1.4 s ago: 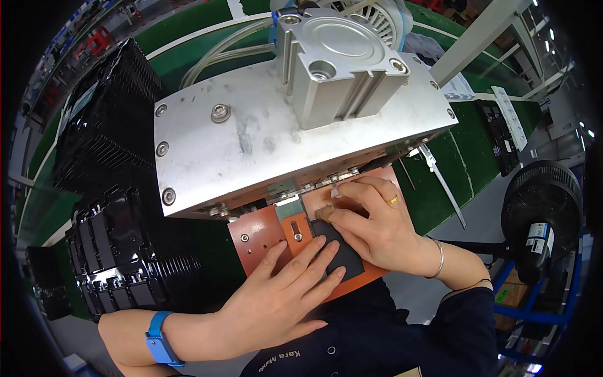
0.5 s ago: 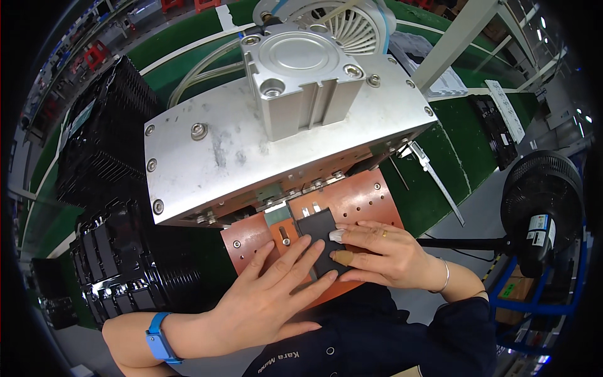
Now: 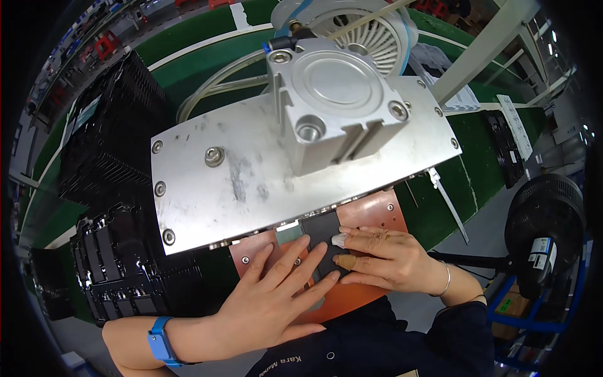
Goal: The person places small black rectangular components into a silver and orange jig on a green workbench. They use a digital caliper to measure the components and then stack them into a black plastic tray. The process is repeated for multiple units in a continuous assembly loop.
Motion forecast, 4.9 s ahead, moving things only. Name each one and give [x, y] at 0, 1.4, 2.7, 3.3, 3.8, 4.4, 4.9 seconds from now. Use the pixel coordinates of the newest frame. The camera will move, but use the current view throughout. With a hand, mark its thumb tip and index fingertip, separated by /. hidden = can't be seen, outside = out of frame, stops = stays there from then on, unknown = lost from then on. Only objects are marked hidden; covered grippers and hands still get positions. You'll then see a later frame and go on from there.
black rectangular battery cell: [325, 241] [322, 247] [300, 300] [267, 259] stops
silver digital caliper: [443, 193] [443, 193] [443, 193] [444, 189] [384, 240] [377, 244] [377, 242]
left hand: [320, 330]/[333, 279] [318, 329]/[331, 283] [299, 306]/[306, 303] [283, 258]/[287, 243] [287, 263]/[290, 248] stops
right hand: [346, 282]/[345, 257] [345, 283]/[341, 263] [372, 262]/[378, 251] [445, 197]/[452, 179] [381, 259]/[400, 223] [372, 263]/[392, 229] [371, 261]/[393, 226]

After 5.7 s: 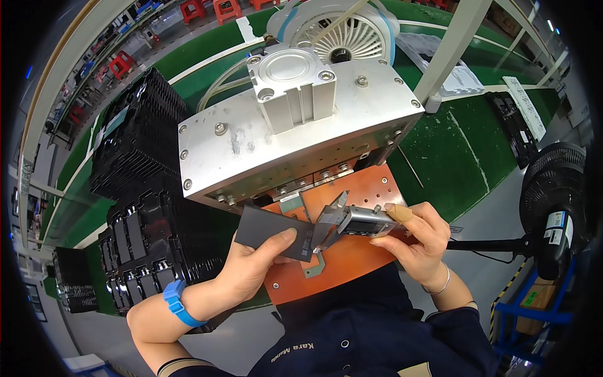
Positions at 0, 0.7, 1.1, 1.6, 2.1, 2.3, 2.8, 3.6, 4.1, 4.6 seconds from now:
black rectangular battery cell: [275, 234] [274, 233] [276, 234] [275, 235] [275, 233] [278, 231] [171, 237] [125, 222] [149, 213] [135, 197]
silver digital caliper: [375, 223] [373, 223] [377, 212] [377, 212] [377, 212] [379, 209] [462, 164] [445, 166] [435, 173] [435, 173]
left hand: [289, 231]/[294, 225] [289, 231]/[294, 224] [290, 232]/[297, 226] [290, 232]/[296, 227] [290, 231]/[296, 226] [292, 230]/[300, 222] [180, 240]/[177, 221] [130, 222]/[126, 212] [154, 217]/[139, 218] [127, 195]/[131, 198]

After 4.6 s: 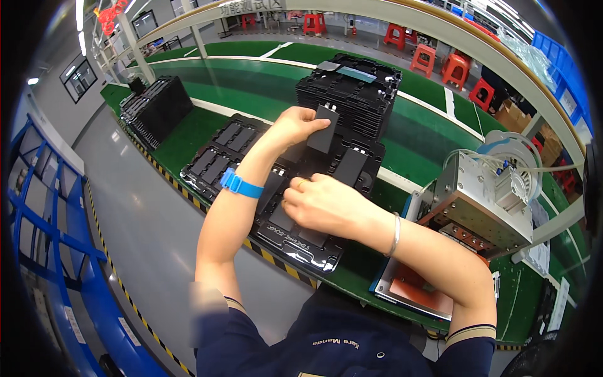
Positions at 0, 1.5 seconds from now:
black rectangular battery cell: [322, 129] [367, 165]
black rectangular battery cell: [287, 209] [442, 283]
left hand: [328, 123]/[322, 127] [402, 324]/[434, 295]
right hand: [303, 210]/[303, 205] [447, 279]/[450, 263]

